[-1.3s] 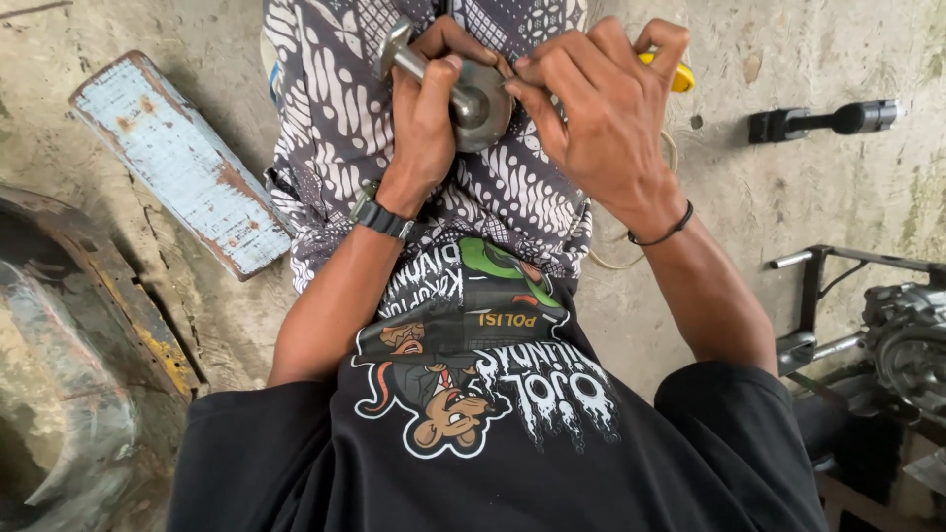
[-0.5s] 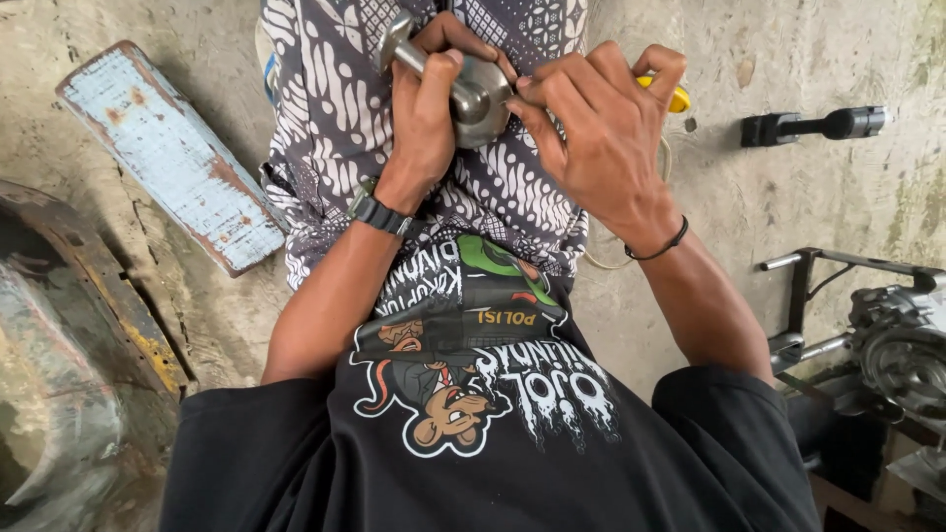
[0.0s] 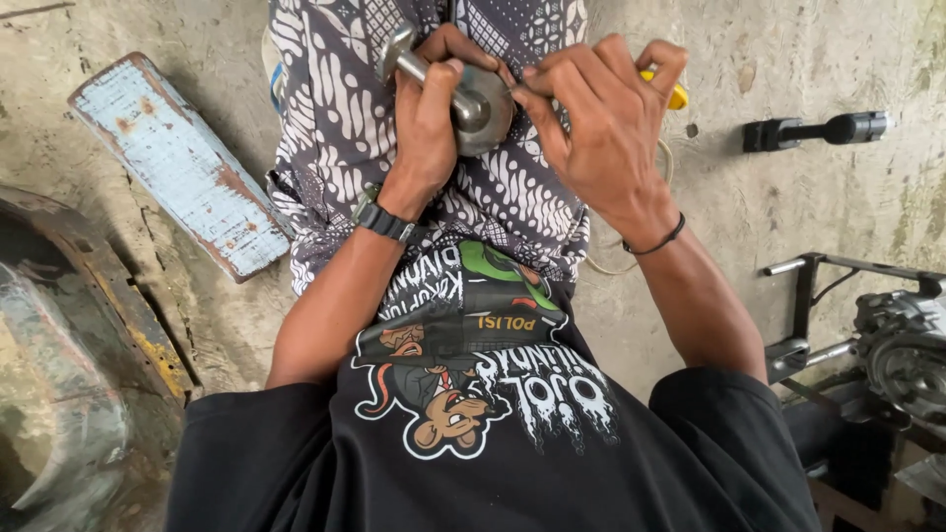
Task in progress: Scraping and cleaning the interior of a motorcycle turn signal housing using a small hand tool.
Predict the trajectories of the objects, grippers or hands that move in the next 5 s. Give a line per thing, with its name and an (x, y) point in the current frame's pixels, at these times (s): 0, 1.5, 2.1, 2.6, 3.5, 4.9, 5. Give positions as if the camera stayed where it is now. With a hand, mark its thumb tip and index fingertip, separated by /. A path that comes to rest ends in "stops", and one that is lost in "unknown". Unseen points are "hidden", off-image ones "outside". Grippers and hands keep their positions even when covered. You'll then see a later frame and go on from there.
yellow utility knife: (643, 83) (640, 92) (638, 106) (642, 92) (640, 92) (633, 112) (638, 96)

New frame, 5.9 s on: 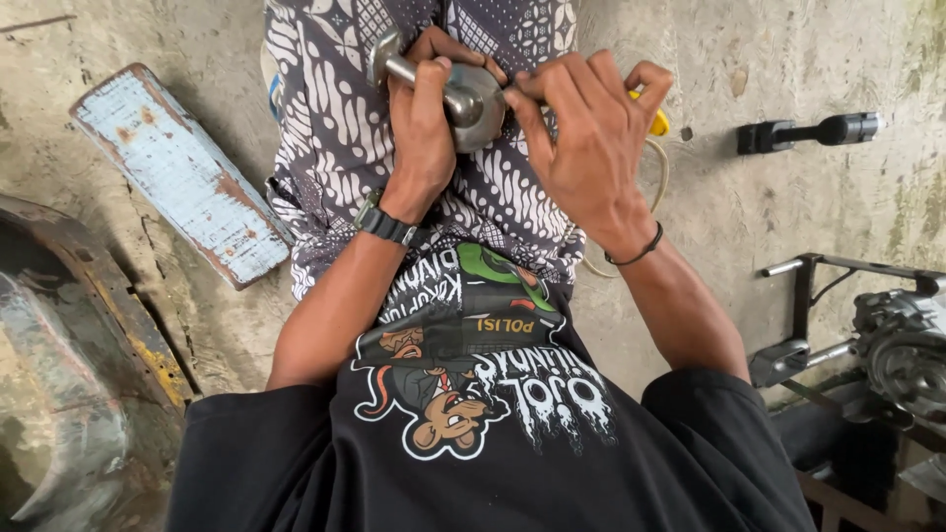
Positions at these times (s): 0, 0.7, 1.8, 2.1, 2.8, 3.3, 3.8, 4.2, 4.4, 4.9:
silver turn signal housing with stem: (461, 103) (462, 106) (465, 157) (472, 170) (468, 132) (452, 169) (454, 149) (453, 105) (445, 84) (441, 75)
yellow utility knife: (630, 102) (625, 117) (555, 184) (558, 183) (535, 155) (552, 192) (550, 182) (552, 115) (550, 82) (541, 88)
left hand: (447, 59)/(471, 64) (444, 62)/(468, 65) (439, 129)/(480, 108) (471, 154)/(505, 134) (463, 177)/(450, 91) (428, 149)/(459, 138) (423, 124)/(465, 115) (407, 78)/(462, 65) (397, 49)/(453, 37) (396, 40)/(452, 31)
right hand: (502, 95)/(529, 100) (499, 111)/(526, 116) (513, 187)/(519, 122) (511, 173)/(515, 147) (529, 110)/(517, 125) (582, 172)/(552, 150) (537, 178)/(525, 138) (523, 111)/(523, 106) (522, 74)/(516, 71) (488, 68)/(510, 76)

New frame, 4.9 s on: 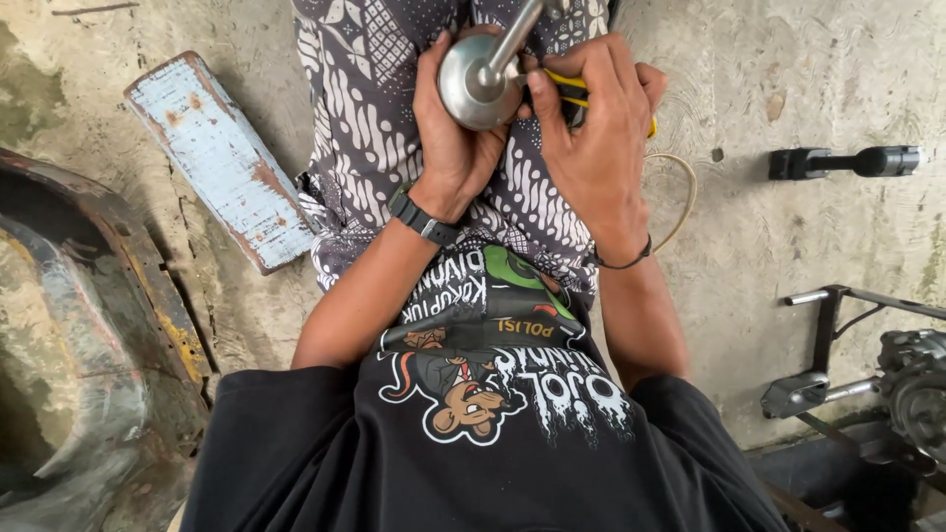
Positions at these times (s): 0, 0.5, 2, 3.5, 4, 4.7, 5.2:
yellow utility knife: (582, 92) (585, 109) (593, 106) (601, 106) (605, 108) (602, 114) (593, 128)
left hand: (444, 39)/(497, 34) (445, 39)/(495, 35) (443, 59)/(492, 41) (445, 59)/(491, 50) (446, 59)/(489, 53) (445, 58)/(492, 44) (446, 61)/(495, 45)
right hand: (532, 69)/(552, 79) (521, 84)/(542, 96) (529, 76)/(548, 90) (527, 74)/(550, 88) (524, 73)/(548, 84) (521, 85)/(548, 101) (524, 94)/(547, 108)

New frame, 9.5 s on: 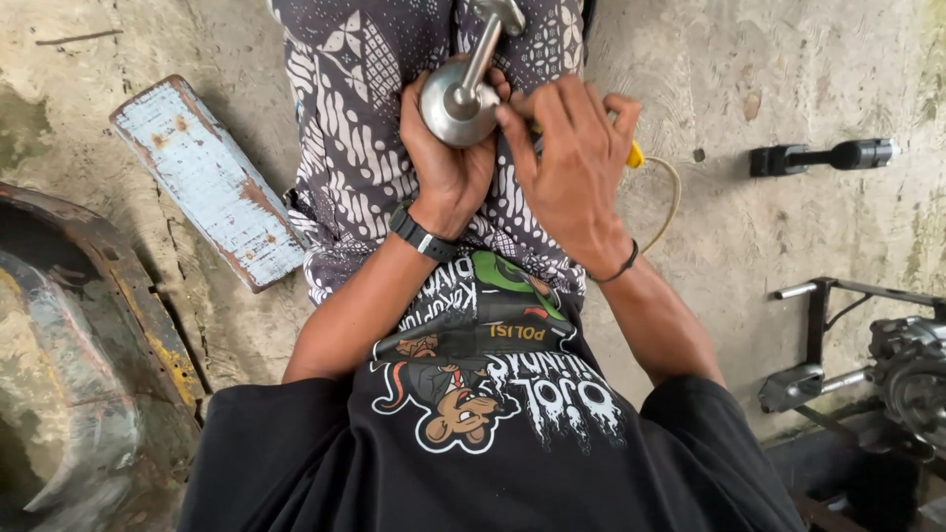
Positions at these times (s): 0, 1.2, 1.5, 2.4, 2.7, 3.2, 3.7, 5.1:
silver turn signal housing with stem: (464, 96) (460, 103) (462, 104) (461, 103) (462, 107) (460, 101) (461, 99) (463, 123)
yellow utility knife: (569, 133) (568, 129) (573, 128) (573, 127) (568, 135) (565, 126) (566, 125) (574, 199)
left hand: (425, 77)/(472, 60) (426, 78)/(471, 67) (426, 79)/(469, 67) (426, 79)/(469, 66) (428, 80)/(470, 67) (426, 80)/(469, 66) (427, 78)/(471, 66) (430, 93)/(476, 80)
right hand: (499, 109)/(524, 121) (497, 110)/(523, 124) (501, 109)/(528, 122) (502, 111)/(528, 120) (501, 110)/(527, 123) (494, 105)/(523, 118) (496, 107)/(525, 122) (546, 169)/(541, 105)

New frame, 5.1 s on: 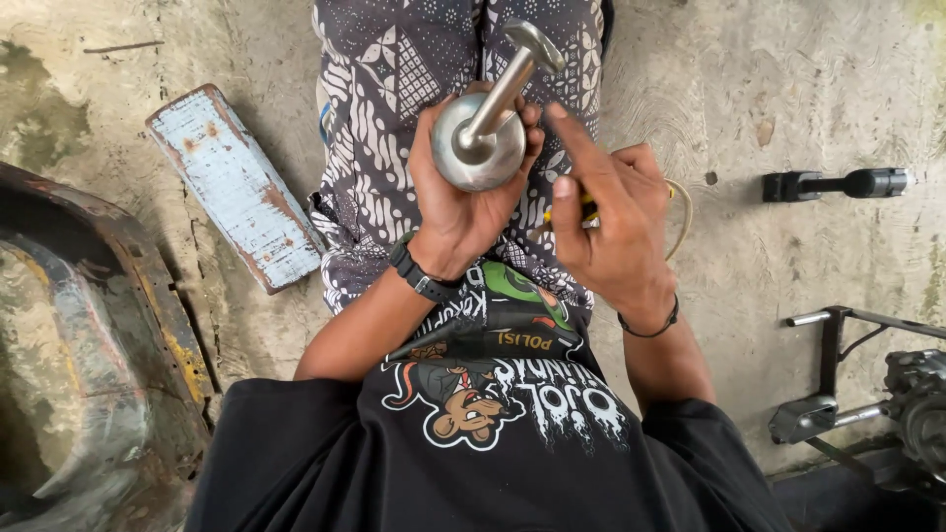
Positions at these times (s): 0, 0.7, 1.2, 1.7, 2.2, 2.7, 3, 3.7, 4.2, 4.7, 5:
silver turn signal housing with stem: (482, 132) (474, 121) (485, 110) (485, 136) (488, 143) (528, 139) (516, 128) (589, 91) (681, 46) outside outside
yellow utility knife: (585, 205) (578, 221) (579, 148) (583, 189) (599, 193) (615, 209) (607, 206) (642, 160) (668, 154) outside outside
left hand: (452, 103)/(496, 92) (435, 95)/(480, 83) (426, 101)/(471, 67) (445, 123)/(463, 83) (458, 139)/(460, 111) (512, 128)/(500, 94) (496, 133)/(484, 97) (591, 110)/(576, 70) (689, 60)/(676, 68) outside outside
right hand: (560, 177)/(557, 116) (509, 210)/(466, 183) (569, 145)/(553, 133) (527, 162)/(549, 169) (522, 174)/(547, 179) (574, 165)/(590, 170) (559, 168)/(581, 180) (610, 138)/(620, 142) (643, 133)/(650, 128) outside outside

